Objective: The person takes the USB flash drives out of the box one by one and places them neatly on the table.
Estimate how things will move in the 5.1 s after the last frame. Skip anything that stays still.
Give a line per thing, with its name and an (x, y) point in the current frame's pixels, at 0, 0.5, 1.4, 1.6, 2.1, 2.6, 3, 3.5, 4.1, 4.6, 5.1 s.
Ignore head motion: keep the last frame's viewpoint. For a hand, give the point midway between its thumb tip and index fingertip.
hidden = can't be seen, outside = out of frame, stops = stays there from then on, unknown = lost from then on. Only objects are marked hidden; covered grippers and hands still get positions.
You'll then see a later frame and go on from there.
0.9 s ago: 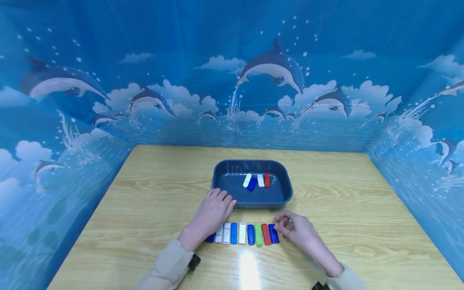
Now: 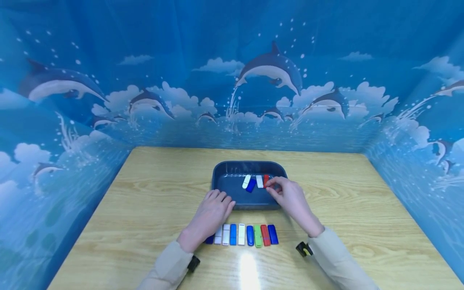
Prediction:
red USB flash drive: (266, 180) (265, 181) (264, 180) (264, 181) (262, 178) (263, 179) (269, 183) (282, 201) (284, 227) (282, 232) (281, 233)
right hand: (267, 188) (266, 179) (269, 183) (269, 183) (263, 182) (263, 180) (269, 183) (281, 202) (284, 227) (281, 230) (279, 229)

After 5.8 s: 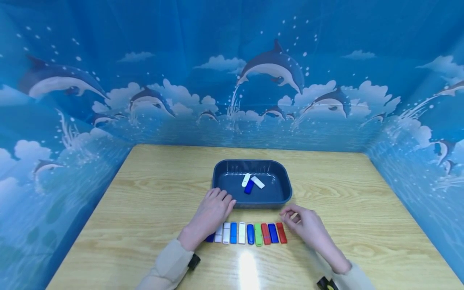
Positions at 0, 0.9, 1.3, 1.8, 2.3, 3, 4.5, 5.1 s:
white rectangular USB flash drive: (257, 182) (257, 182) (258, 182) (259, 184) (261, 181) (271, 184) (293, 230) (291, 232)
right hand: (281, 216) (262, 179) (258, 180) (259, 183) (260, 180) (270, 182) (289, 227) (288, 228)

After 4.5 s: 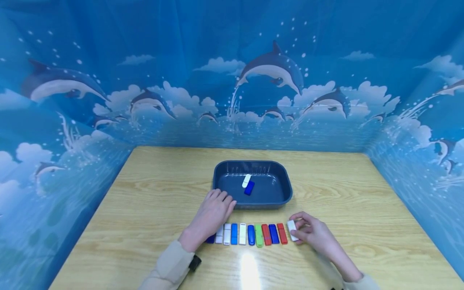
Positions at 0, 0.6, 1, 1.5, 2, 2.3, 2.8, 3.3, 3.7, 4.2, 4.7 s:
dark blue USB flash drive: (249, 188) (249, 188) (249, 188) (249, 188) (249, 188) (249, 188) (249, 186) (253, 186) (255, 183) (259, 177) (270, 181)
right hand: (290, 227) (288, 228) (292, 219) (281, 196) (253, 184) (250, 184) (247, 186) (253, 187) (254, 181) (259, 176) (271, 180)

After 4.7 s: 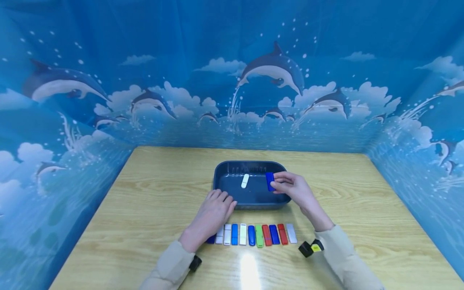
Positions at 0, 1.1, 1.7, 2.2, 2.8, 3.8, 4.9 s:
dark blue USB flash drive: (270, 181) (303, 222) (301, 229) (300, 234) stops
right hand: (271, 180) (303, 218) (301, 227) (304, 219) (294, 203) (252, 178) (243, 184)

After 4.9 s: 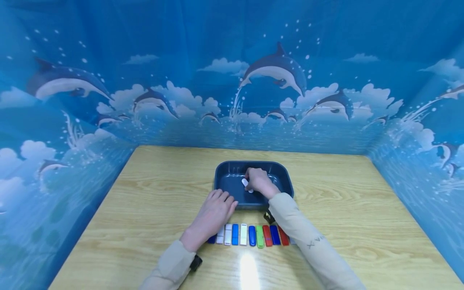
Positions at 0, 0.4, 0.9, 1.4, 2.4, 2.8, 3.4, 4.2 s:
white rounded USB flash drive: (247, 185) (247, 184) (254, 175) (278, 178) (308, 214) (311, 230) (311, 233) (313, 242)
right hand: (244, 184) (245, 184) (253, 175) (276, 177) (308, 210) (309, 226) (311, 228) (282, 199)

